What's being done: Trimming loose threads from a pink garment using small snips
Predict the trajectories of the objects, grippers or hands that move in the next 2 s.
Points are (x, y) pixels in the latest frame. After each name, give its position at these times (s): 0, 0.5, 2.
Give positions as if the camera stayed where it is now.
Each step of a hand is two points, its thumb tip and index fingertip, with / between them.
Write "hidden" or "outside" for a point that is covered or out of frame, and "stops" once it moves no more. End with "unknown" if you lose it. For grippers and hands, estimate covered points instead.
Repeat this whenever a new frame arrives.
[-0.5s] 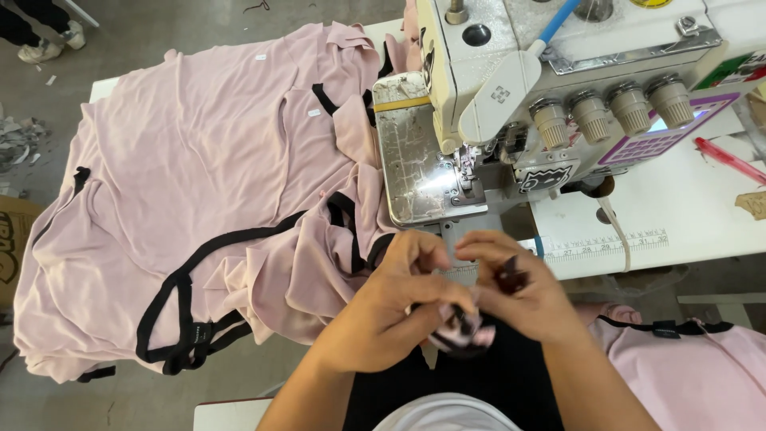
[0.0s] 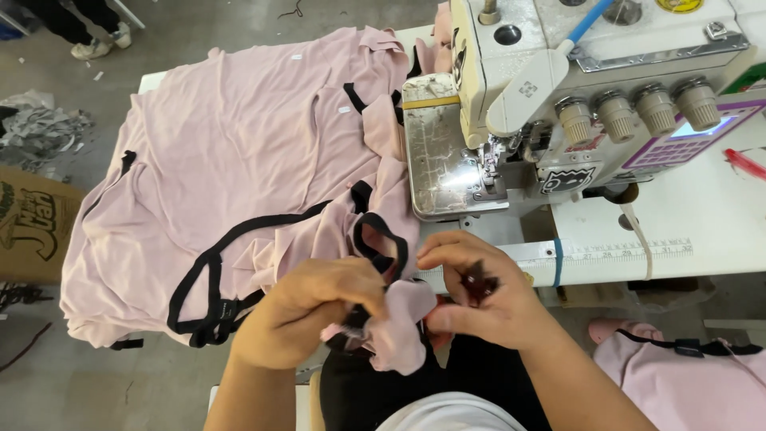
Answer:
pink garment with black trim: (377, 281) (470, 296) outside
small dark thread snips: (478, 284) (732, 261) hidden
left hand: (350, 296)/(381, 321) (433, 332)/(403, 307) outside
right hand: (426, 316)/(420, 262) (625, 281)/(654, 266) unknown

